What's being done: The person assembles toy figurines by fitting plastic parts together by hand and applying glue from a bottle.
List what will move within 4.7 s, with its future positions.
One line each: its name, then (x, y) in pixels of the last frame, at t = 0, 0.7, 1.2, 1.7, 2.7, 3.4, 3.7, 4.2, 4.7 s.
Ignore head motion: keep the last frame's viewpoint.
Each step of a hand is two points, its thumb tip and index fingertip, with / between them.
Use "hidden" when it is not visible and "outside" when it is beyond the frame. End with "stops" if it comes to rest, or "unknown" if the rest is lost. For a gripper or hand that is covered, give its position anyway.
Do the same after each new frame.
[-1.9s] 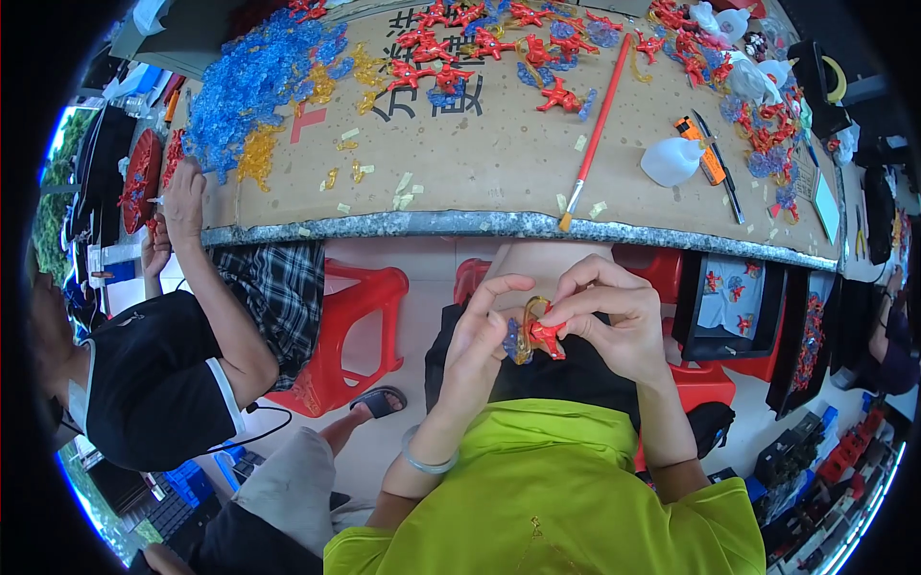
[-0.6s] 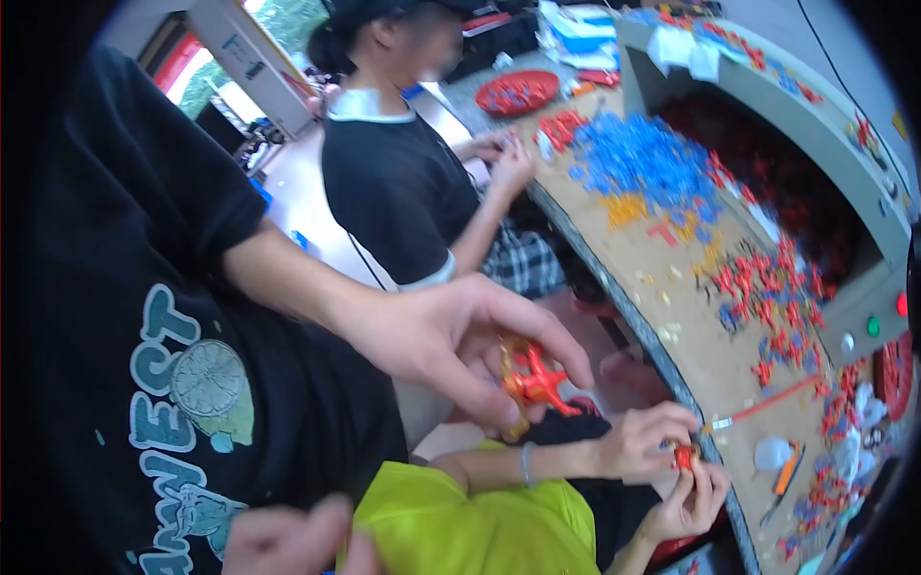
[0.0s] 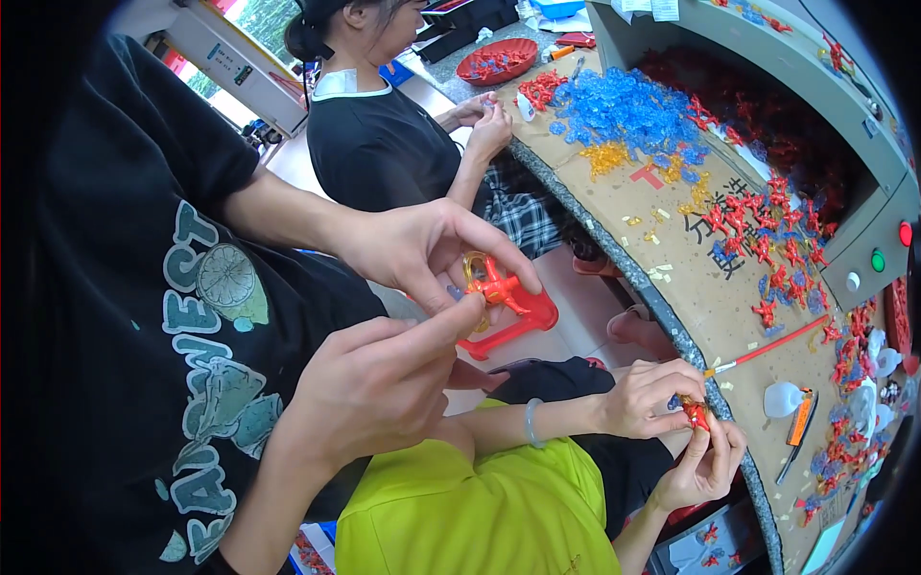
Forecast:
red figurine with amber ring and blue base: (692, 413) (686, 404) (685, 397) (637, 319) (633, 362) (632, 377) stops
red figurine with amber ring and blue base: (489, 289) (489, 289) (489, 289) (489, 289) (684, 333) (676, 341) stops
left hand: (693, 421)/(696, 395) (690, 414)/(691, 389) (688, 405)/(697, 381) (338, 400)/(345, 389) (661, 322)/(678, 314) (669, 349)/(668, 345) stops
right hand: (699, 425)/(711, 417) (695, 417)/(705, 409) (695, 412)/(706, 399) (523, 353)/(546, 333) (689, 359)/(694, 361) (687, 350)/(685, 338) stops

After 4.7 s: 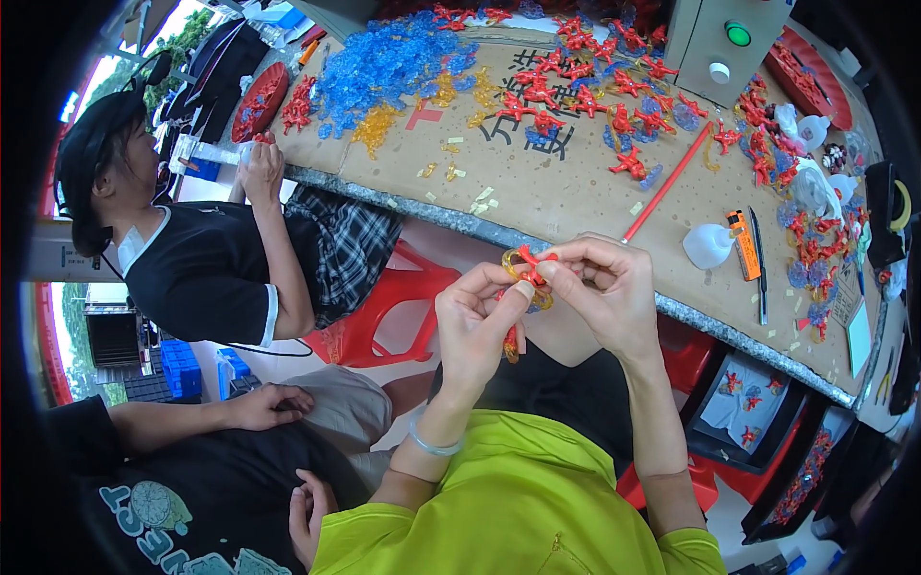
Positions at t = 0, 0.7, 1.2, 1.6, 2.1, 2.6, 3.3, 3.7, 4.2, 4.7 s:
red figurine with amber ring and blue base: (511, 342) (512, 340) (521, 339) (515, 342) (505, 347) (506, 328) (500, 321) (478, 308) (490, 305) (490, 306)
red figurine with amber ring and blue base: (531, 275) (541, 277) (538, 268) (532, 272) (534, 280) (530, 272) (530, 264) (504, 253) (506, 242) (510, 240)
left hand: (524, 285)/(526, 282) (465, 302)/(524, 274) (477, 294)/(538, 274) (530, 285)/(530, 274) (523, 285)/(527, 285) (523, 273)/(528, 276) (515, 268)/(517, 274) (488, 253)/(495, 262) (500, 248)/(503, 247) (506, 250)/(506, 246)
right hand: (548, 269)/(543, 255) (557, 259)/(550, 261) (550, 266)/(544, 257) (545, 273)/(540, 260) (551, 257)/(545, 266) (544, 251)/(543, 254) (542, 235)/(544, 250) (514, 220)/(517, 237) (521, 226)/(519, 228) (523, 238)/(526, 233)

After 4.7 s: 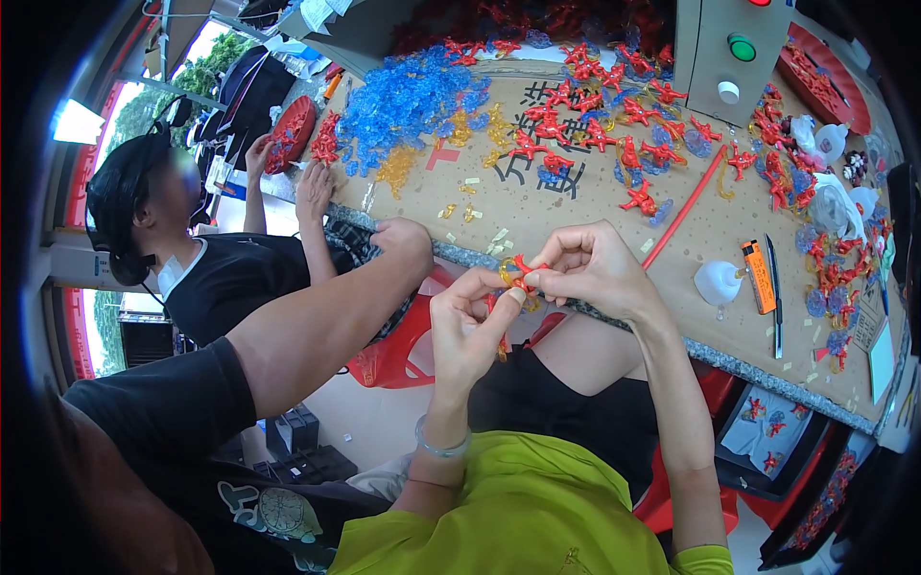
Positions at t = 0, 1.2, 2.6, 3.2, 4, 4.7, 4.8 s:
red figurine with amber ring and blue base: (501, 345) (302, 398) (487, 342) (555, 313) (551, 324) (534, 313) (528, 318)
red figurine with amber ring and blue base: (522, 280) (251, 397) hidden hidden hidden hidden hidden
left hand: (516, 293)/(516, 288) (208, 329)/(253, 294) (483, 292)/(518, 277) (517, 296)/(540, 263) (547, 334)/(532, 291) (507, 320)/(480, 271) (479, 302)/(507, 273)
right hand: (531, 282)/(535, 276) (717, 311)/(759, 278) (707, 370)/(762, 353) (586, 314)/(587, 295) (564, 305)/(563, 309) (551, 300)/(546, 289) (548, 306)/(541, 292)

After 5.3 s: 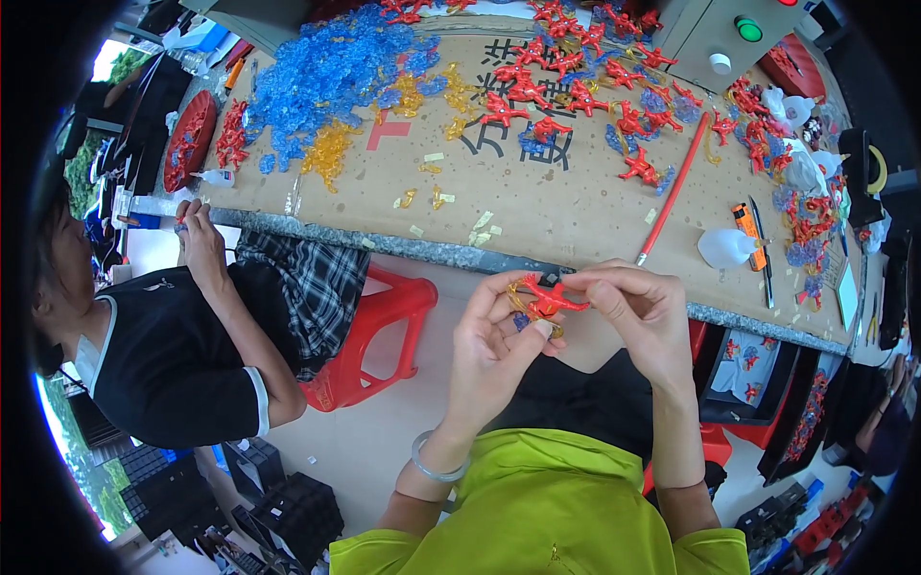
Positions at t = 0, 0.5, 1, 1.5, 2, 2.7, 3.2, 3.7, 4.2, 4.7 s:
red figurine with amber ring and blue base: (543, 305) (539, 300) (522, 308) (524, 307) (491, 331) (478, 327) (518, 331) (510, 325) (519, 323) (524, 326)
left hand: (545, 323)/(531, 273) (545, 313)/(526, 270) (532, 319)/(513, 279) (537, 321)/(519, 277) (505, 348)/(484, 309) (475, 341)/(450, 299) (525, 347)/(503, 300) (514, 335)/(493, 292) (505, 328)/(508, 295) (502, 322)/(518, 293)
right hand: (587, 294)/(573, 279) (562, 294)/(556, 280) (550, 302)/(545, 292) (547, 305)/(543, 292) (514, 338)/(508, 317) (510, 295)/(492, 272) (537, 325)/(530, 312) (523, 323)/(518, 309) (549, 287)/(529, 284) (537, 322)/(514, 296)

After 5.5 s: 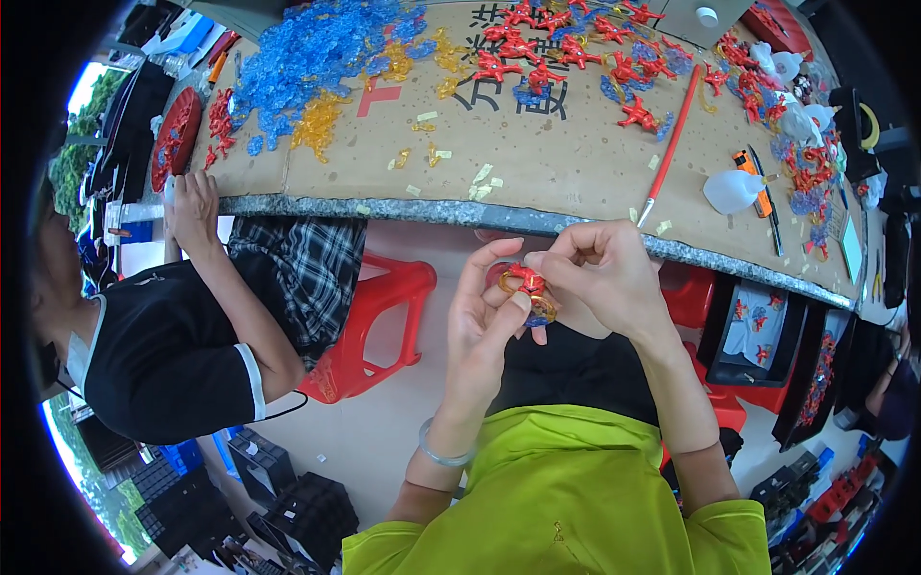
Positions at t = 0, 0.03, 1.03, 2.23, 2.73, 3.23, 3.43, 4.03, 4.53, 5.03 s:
red figurine with amber ring and blue base: (530, 292) (530, 291) (529, 295) (540, 289) (551, 278) (552, 279) (551, 285) (551, 280) (536, 282) (529, 283)
left hand: (526, 292)/(514, 243) (525, 292)/(513, 243) (493, 271)/(524, 252) (543, 310)/(513, 257) (521, 291)/(545, 256) (569, 321)/(515, 248) (572, 321)/(514, 253) (567, 324)/(506, 255) (541, 304)/(537, 275) (535, 304)/(531, 276)
right hand: (535, 258)/(546, 278) (535, 257)/(547, 280) (537, 262)/(531, 268) (539, 255)/(534, 251) (558, 246)/(550, 235) (569, 256)/(559, 239) (567, 259)/(555, 241) (574, 262)/(560, 238) (564, 267)/(555, 221) (558, 266)/(549, 213)

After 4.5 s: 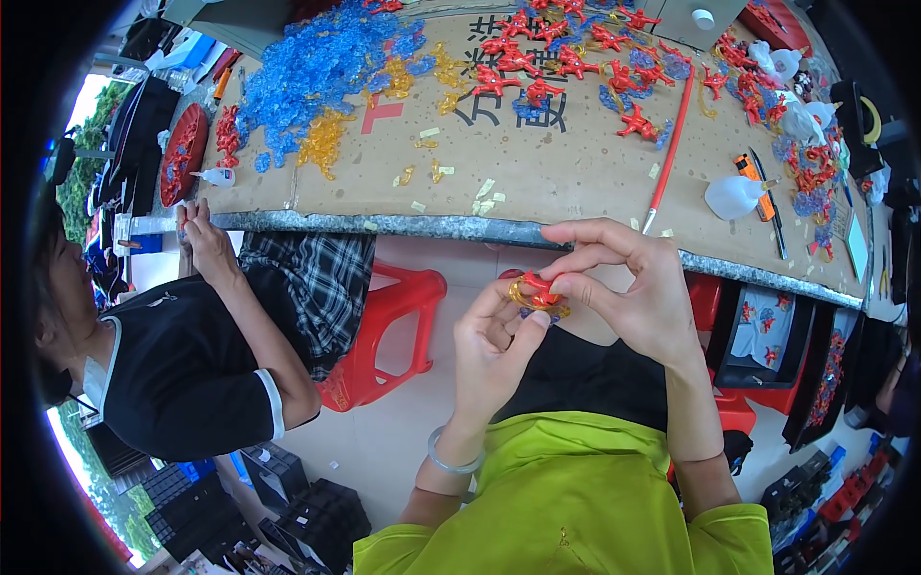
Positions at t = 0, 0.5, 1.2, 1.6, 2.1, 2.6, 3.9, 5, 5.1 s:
red figurine with amber ring and blue base: (538, 295) (531, 296) (536, 303) (535, 307) (531, 307) (539, 297) (534, 319) (772, 346) (772, 346)
left hand: (544, 315)/(540, 287) (538, 316)/(534, 288) (547, 317)/(537, 303) (543, 315)/(534, 307) (531, 321)/(527, 307) (554, 316)/(533, 264) (541, 326)/(522, 275) (549, 201)/(548, 160) (529, 104)/(523, 77)
right hand: (564, 280)/(555, 236) (558, 280)/(548, 228) (548, 283)/(544, 243) (552, 283)/(550, 248) (538, 293)/(541, 269) (566, 254)/(557, 233) (550, 296)/(539, 292) (646, 366)/(629, 352) (604, 362)/(588, 356)

